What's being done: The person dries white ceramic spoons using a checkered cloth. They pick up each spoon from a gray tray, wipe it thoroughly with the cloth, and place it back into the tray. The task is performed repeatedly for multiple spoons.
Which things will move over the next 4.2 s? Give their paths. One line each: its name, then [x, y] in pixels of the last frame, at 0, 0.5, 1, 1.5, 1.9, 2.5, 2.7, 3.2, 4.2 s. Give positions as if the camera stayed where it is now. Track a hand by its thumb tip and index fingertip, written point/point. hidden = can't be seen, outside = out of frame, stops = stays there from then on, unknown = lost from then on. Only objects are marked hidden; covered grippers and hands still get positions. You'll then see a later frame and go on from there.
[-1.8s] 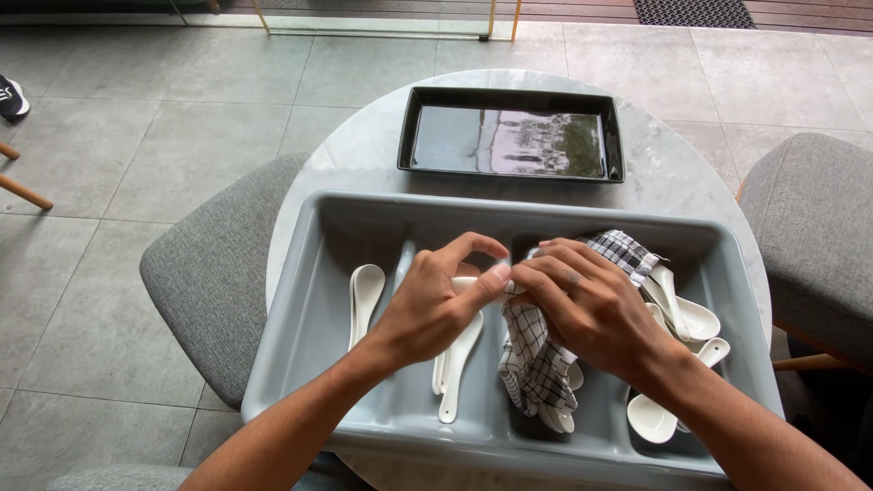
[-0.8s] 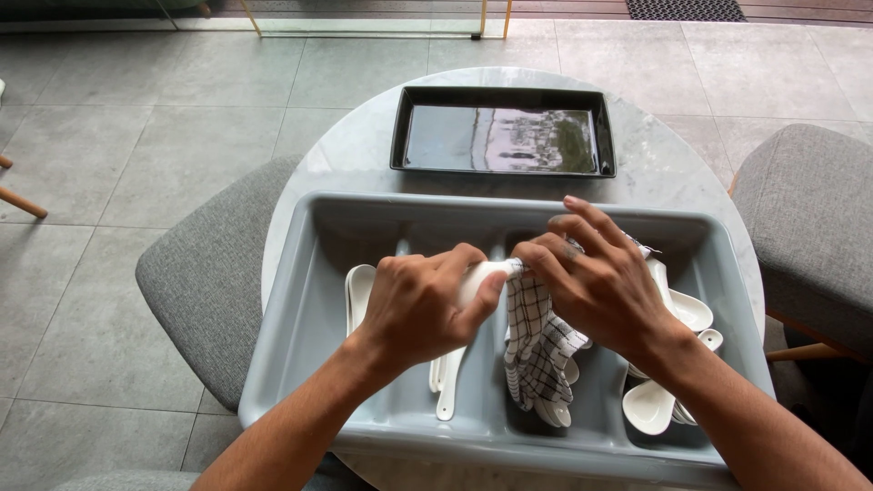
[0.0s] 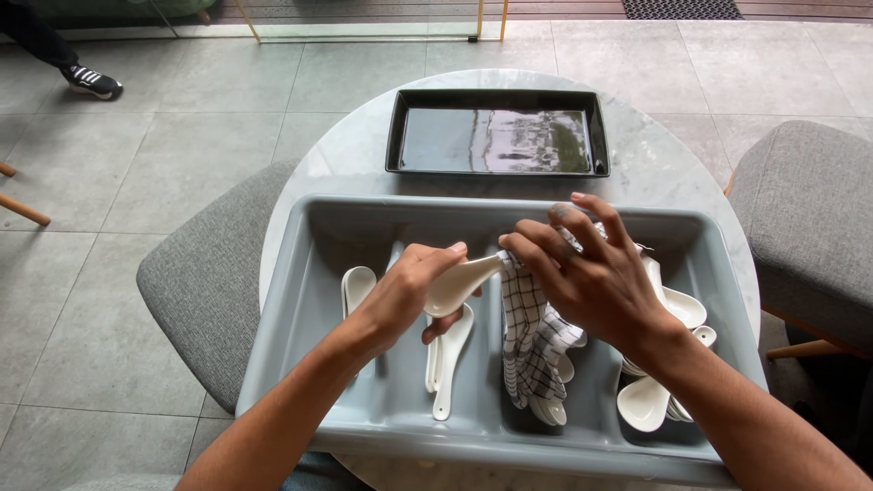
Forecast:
black and white checkered cloth: [537, 334] [531, 327] [525, 326] [542, 309] [529, 325] [524, 327] [528, 323] [553, 343] [524, 344]
white ceramic spoon: [473, 274] [466, 255] [454, 273] [439, 238] [453, 262] [451, 263] [449, 258] [480, 252] [504, 245]
left hand: [462, 246]/[477, 300] [472, 256]/[471, 266] [474, 264]/[471, 285] [419, 228]/[431, 263] [451, 252]/[455, 277] [454, 259]/[456, 269] [455, 258]/[453, 261] [491, 281]/[513, 262] [475, 277]/[483, 286]
right hand: [522, 246]/[514, 239] [522, 248]/[518, 241] [503, 276]/[490, 261] [560, 222]/[548, 214] [523, 256]/[507, 236] [496, 263]/[498, 252] [501, 256]/[503, 245] [486, 294]/[472, 314] [498, 281]/[480, 256]

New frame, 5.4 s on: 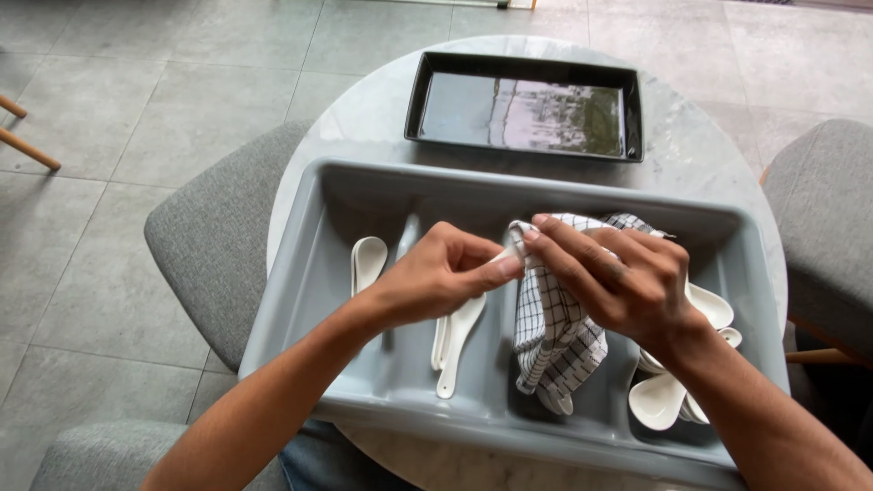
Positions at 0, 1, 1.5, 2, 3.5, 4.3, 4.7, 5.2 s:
black and white checkered cloth: [555, 316] [554, 300] [562, 306] [567, 306] [645, 243] [626, 232] [623, 227] [625, 253]
white ceramic spoon: [510, 254] [372, 185] [375, 259] [378, 282] [431, 298] stops
white ceramic spoon: hidden hidden hidden hidden hidden hidden [711, 317] [612, 242]
left hand: [515, 261]/[523, 287] [351, 199]/[372, 174] [355, 234]/[349, 253] [361, 272]/[355, 274] [522, 289]/[506, 282] [683, 339]/[695, 345] [695, 331]/[680, 366] [547, 213]/[557, 196]
right hand: [549, 248]/[531, 235] [568, 205]/[562, 190] [553, 211]/[550, 195] [560, 213]/[553, 200] [781, 93]/[800, 167] [708, 107]/[703, 143] [697, 109]/[687, 123] [688, 127]/[674, 122]

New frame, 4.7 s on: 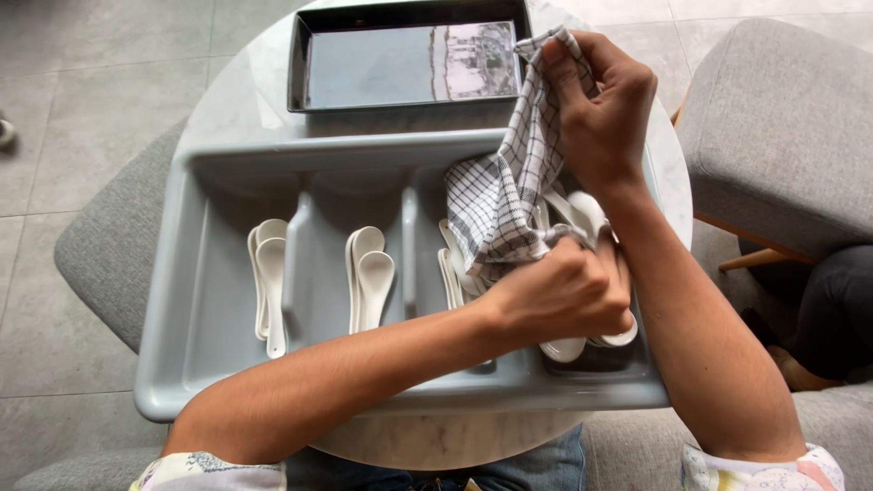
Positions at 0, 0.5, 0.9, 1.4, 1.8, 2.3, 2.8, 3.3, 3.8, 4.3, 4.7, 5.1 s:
black and white checkered cloth: [507, 177] [513, 203] [480, 223] [468, 253] [469, 267] [470, 280] [467, 249] [443, 263] [412, 241] [413, 225] [328, 258] [377, 244]
white ceramic spoon: [600, 252] [462, 197] [378, 145] [387, 165] [393, 175] [400, 216] [331, 122] [308, 135] [227, 115] [100, 111] [64, 105] [119, 96]
left hand: [588, 269]/[579, 304] [395, 178]/[399, 157] [312, 132]/[319, 125] [333, 152]/[344, 137] [349, 169]/[362, 160] [396, 219]/[401, 220] [340, 150]/[362, 169] [407, 204]/[344, 170] [343, 157]/[283, 140] [260, 131]/[199, 137] [231, 119]/[168, 140] [253, 121]/[191, 140]
right hand: [548, 42]/[547, 59] [543, 62]/[536, 59] [512, 109]/[486, 71] [428, 178]/[417, 136] [441, 186]/[426, 168] [437, 201]/[419, 187] [453, 189]/[457, 95] [445, 190]/[435, 154] [437, 220]/[435, 202] [525, 254]/[496, 219] [511, 278]/[497, 281] [479, 320]/[481, 311]

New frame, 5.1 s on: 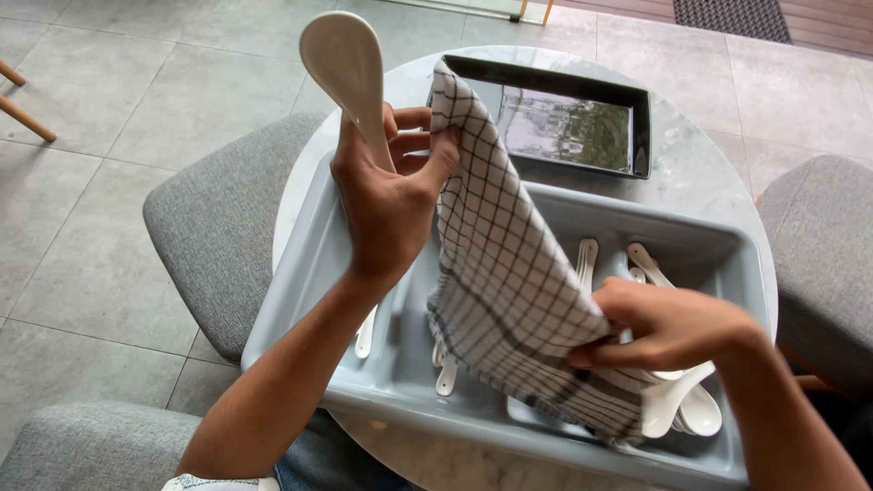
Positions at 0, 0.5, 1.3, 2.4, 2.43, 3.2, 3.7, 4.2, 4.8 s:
black and white checkered cloth: [518, 273] [564, 319] [551, 330] [553, 334] [553, 334] [561, 329] [574, 323] stops
white ceramic spoon: [359, 93] [478, 134] [516, 172] [525, 184] [527, 184] [514, 184] [517, 168] [560, 221] [523, 172]
left hand: [452, 138]/[403, 143] [534, 207]/[515, 186] [557, 240]/[540, 202] [558, 245]/[533, 238] [555, 244]/[532, 239] [565, 244]/[549, 202] [534, 199]/[519, 226] [543, 246]/[544, 263] [567, 235]/[529, 219]
right hand: [587, 369]/[580, 360] [581, 280]/[568, 225] [572, 260]/[587, 243] [574, 253]/[585, 229] [574, 252]/[585, 234] [576, 247]/[584, 221] [627, 219]/[623, 199] [589, 233]/[626, 218] [579, 238]/[596, 233]

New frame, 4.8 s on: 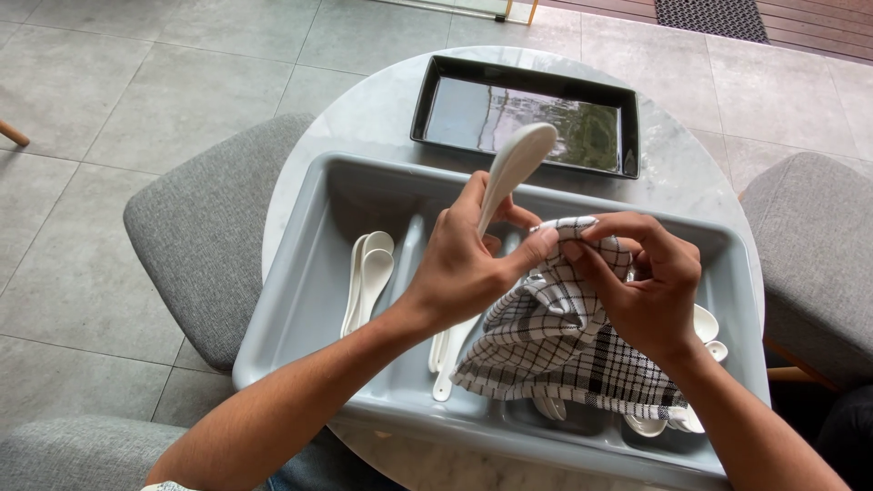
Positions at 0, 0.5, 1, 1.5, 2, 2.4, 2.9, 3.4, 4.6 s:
black and white checkered cloth: [557, 327] [543, 336] [544, 329] [560, 312] [548, 318] [530, 321] [532, 331] [539, 330] [548, 321]
white ceramic spoon: [507, 175] [485, 166] [497, 173] [536, 201] [529, 199] [510, 201] [525, 212] [519, 216] [527, 211]
left hand: [552, 237]/[514, 222] [539, 222]/[514, 200] [531, 214]/[512, 219] [520, 237]/[550, 225] [516, 249]/[542, 193] [484, 244]/[519, 201] [500, 248]/[532, 217] [498, 263]/[523, 216] [504, 245]/[532, 215]
right hand: [564, 239]/[581, 234] [510, 274]/[543, 242] [564, 245]/[551, 238] [580, 213]/[566, 204] [556, 229]/[546, 205] [514, 236]/[511, 218] [546, 234]/[533, 219] [544, 219]/[534, 218] [558, 228]/[539, 212]

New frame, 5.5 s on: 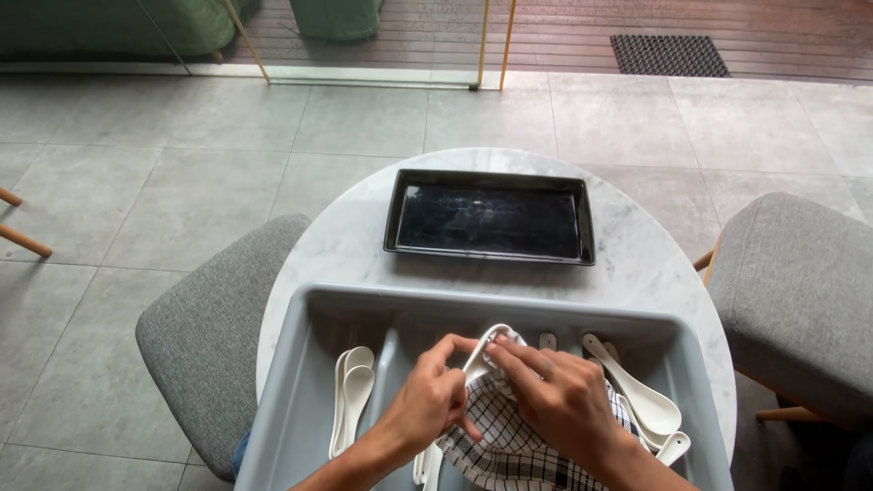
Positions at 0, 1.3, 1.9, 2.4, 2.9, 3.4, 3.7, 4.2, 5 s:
black and white checkered cloth: [511, 439] [526, 471] [511, 462] [505, 456] [519, 462] [515, 454] [516, 465] stops
white ceramic spoon: [479, 353] [489, 352] [488, 346] [483, 347] [493, 361] [493, 358] stops
left hand: [460, 384]/[490, 362] [465, 389]/[491, 351] [474, 371]/[499, 345] [469, 372]/[491, 353] [474, 392]/[498, 360] [480, 383]/[499, 362] [478, 381]/[497, 362] [477, 389]/[498, 360] [473, 390]/[494, 346]
right hand: [514, 366]/[493, 348] [512, 387]/[487, 380] [505, 378]/[493, 355] [492, 385]/[481, 358] [519, 366]/[519, 342] [509, 366]/[510, 348] [491, 393]/[487, 371] [501, 379]/[494, 363] [498, 372]/[497, 359]

